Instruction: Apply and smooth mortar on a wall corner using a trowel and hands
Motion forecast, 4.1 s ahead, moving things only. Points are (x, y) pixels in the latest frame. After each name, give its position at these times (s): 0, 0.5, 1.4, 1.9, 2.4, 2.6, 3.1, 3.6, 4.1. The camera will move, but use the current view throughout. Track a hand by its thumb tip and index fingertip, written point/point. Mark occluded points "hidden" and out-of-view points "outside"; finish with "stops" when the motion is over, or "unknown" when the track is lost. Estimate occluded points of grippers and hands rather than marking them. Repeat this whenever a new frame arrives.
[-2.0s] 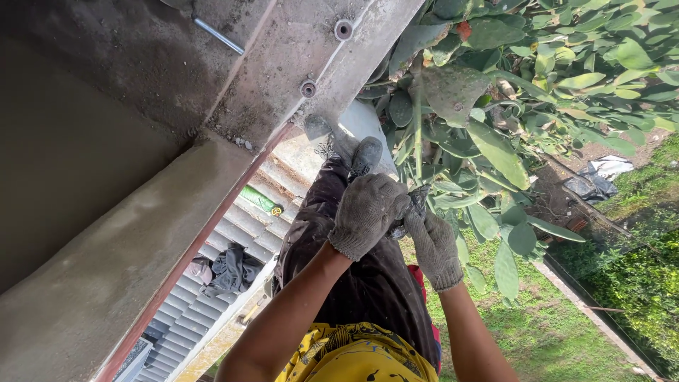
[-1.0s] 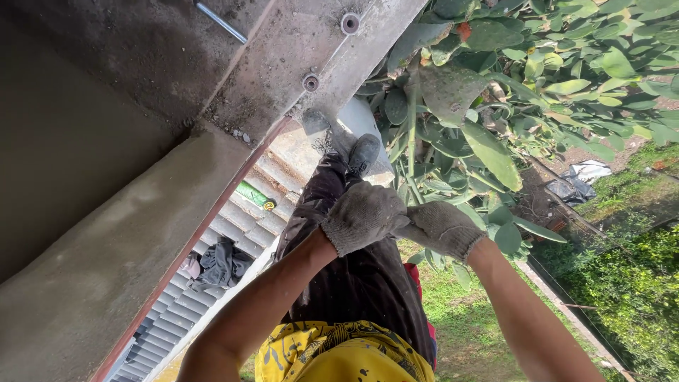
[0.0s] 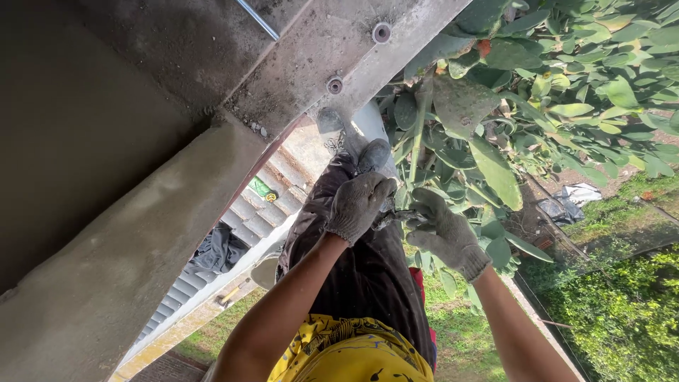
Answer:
crumpled black and silver plastic wrapper: (395, 218) (400, 198) (380, 229) (385, 204) (397, 191) (399, 192) (376, 237) (381, 242) (382, 277)
left hand: (390, 181)/(389, 186) (377, 168)/(386, 160) (397, 187)/(391, 207) (386, 164)/(369, 194) (379, 182)/(390, 180) (382, 194)/(385, 184) (389, 205)/(381, 201) (381, 194)/(383, 210) (384, 232)/(386, 244)
right hand: (404, 237)/(414, 195) (396, 197)/(399, 216) (380, 235)/(397, 236) (401, 210)/(400, 215) (411, 184)/(415, 200) (413, 195)/(415, 180) (377, 218)/(393, 219) (373, 215)/(392, 225) (375, 262)/(390, 257)

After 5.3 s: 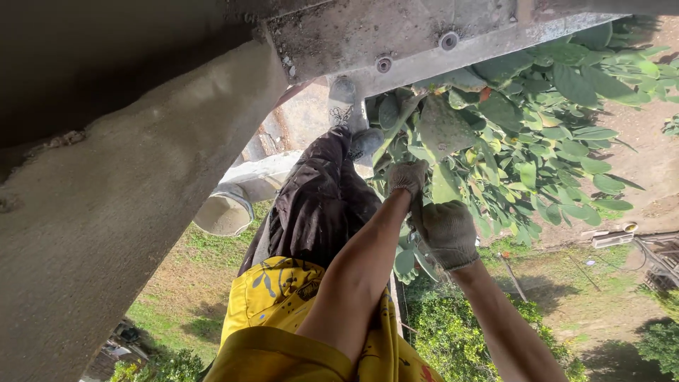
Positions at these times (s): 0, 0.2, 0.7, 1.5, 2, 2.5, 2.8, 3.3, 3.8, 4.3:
crumpled black and silver plastic wrapper: (417, 207) (419, 200) (447, 167) (391, 200) (392, 212) (428, 198) (406, 191) (411, 180) (427, 157) (439, 171)
left hand: (430, 159)/(422, 165) (430, 147)/(422, 155) (466, 126)/(448, 144) (431, 149)/(419, 163) (411, 166)/(399, 178) (384, 108)/(394, 112) (380, 94)/(390, 111) (392, 100)/(405, 91) (417, 176)/(409, 166) (443, 174)/(432, 173)
right hand: (419, 219)/(430, 225) (416, 207)/(428, 218) (450, 167)/(447, 176) (403, 188)/(417, 197) (396, 213)/(407, 217) (434, 199)/(428, 223) (412, 189)/(403, 213) (418, 179)/(407, 196) (426, 161)/(417, 167) (435, 181)/(429, 192)

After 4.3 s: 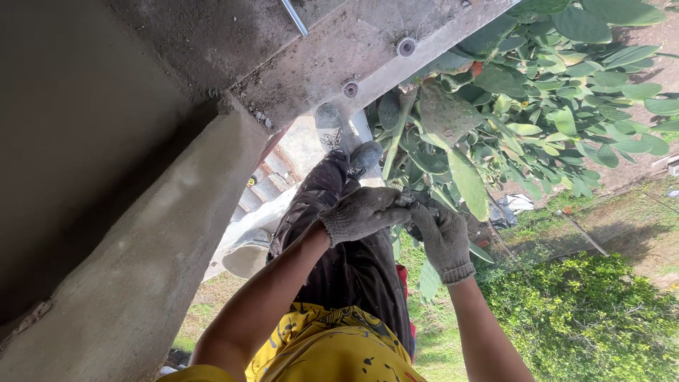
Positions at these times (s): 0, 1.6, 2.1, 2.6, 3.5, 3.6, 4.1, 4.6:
crumpled black and silver plastic wrapper: (412, 201) hidden hidden (385, 91) outside outside outside outside
small rolled plastic piece: hidden hidden hidden hidden outside outside outside (333, 25)
left hand: (412, 208)/(403, 208) (401, 314)/(412, 307) (391, 281)/(386, 291) (400, 114)/(392, 132) outside outside outside (342, 36)/(333, 11)

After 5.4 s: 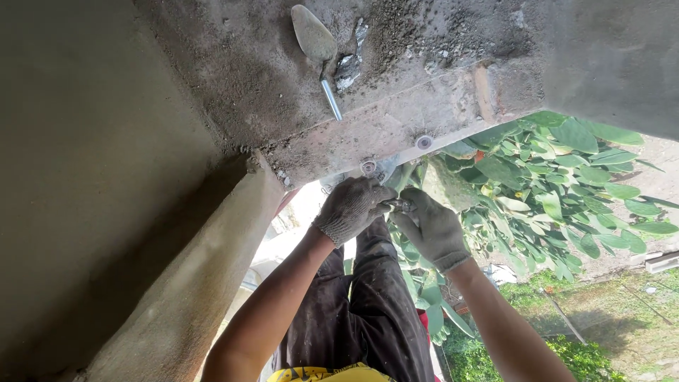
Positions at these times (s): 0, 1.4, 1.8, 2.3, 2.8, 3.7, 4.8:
small rolled plastic piece: (398, 205) (407, 235) (397, 232) (365, 171) (364, 170) (365, 164) (367, 164)
left hand: (394, 207)/(390, 197) (401, 240)/(396, 236) (392, 236)/(398, 230) (365, 179)/(361, 173) (365, 179)/(361, 173) (370, 167)/(364, 167) (369, 165)/(364, 174)
right hand: (395, 210)/(400, 206) (410, 229)/(410, 245) (402, 229)/(407, 247) (386, 218)/(386, 227) (403, 228)/(401, 239) (402, 226)/(400, 240) (399, 230)/(396, 242)

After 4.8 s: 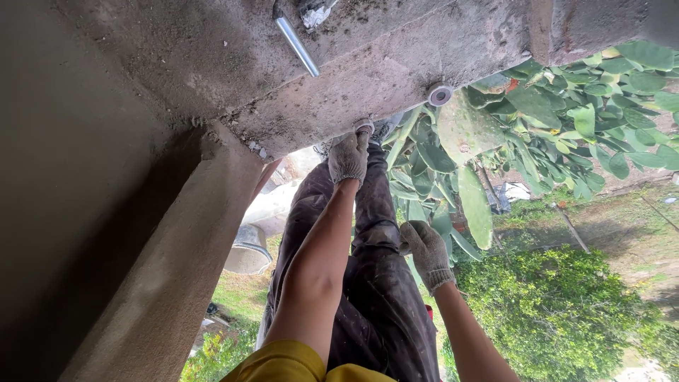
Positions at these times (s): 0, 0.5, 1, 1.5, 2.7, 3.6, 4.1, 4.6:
crumpled black and silver plastic wrapper: (316, 12) (316, 12) (316, 12) (316, 12) outside (427, 192) (485, 284) (486, 310)
left hand: (367, 131)/(360, 141) (374, 146)/(367, 147) (365, 136)/(368, 147) (364, 135)/(366, 145) (348, 41)/outside (408, 172)/(405, 142) (461, 287)/(494, 247) (450, 291)/(451, 277)
right hand: (404, 223)/(400, 235) (411, 224)/(408, 234) (399, 227)/(397, 238) (407, 221)/(405, 233) (371, 257)/(365, 260) (417, 189)/(416, 191) (479, 268)/(471, 277) (475, 310)/(476, 317)

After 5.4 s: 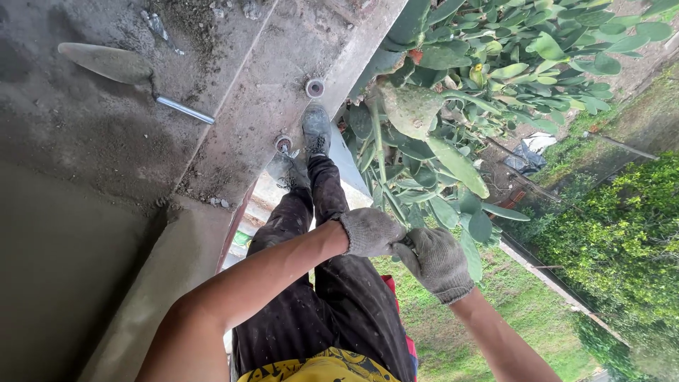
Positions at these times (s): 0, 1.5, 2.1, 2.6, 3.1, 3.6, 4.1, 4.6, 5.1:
crumpled black and silver plastic wrapper: (403, 243) hidden (380, 237) (390, 267) (397, 262) (396, 255) (387, 238) (314, 107) (315, 128)
left hand: (398, 252)/(390, 241) (382, 228)/(380, 217) (378, 250)/(389, 234) (378, 249)/(375, 240) (396, 260)/(397, 241) (395, 252)/(393, 239) (377, 241)/(371, 238) (315, 100)/(307, 103) (317, 114)/(308, 118)
right hand: (395, 246)/(408, 247) (382, 224)/(385, 241) (379, 240)/(384, 235) (384, 248)/(396, 274) (402, 251)/(397, 268) (388, 263)/(392, 243) (382, 233)/(386, 247) (382, 202)/(383, 214) (375, 214)/(373, 221)

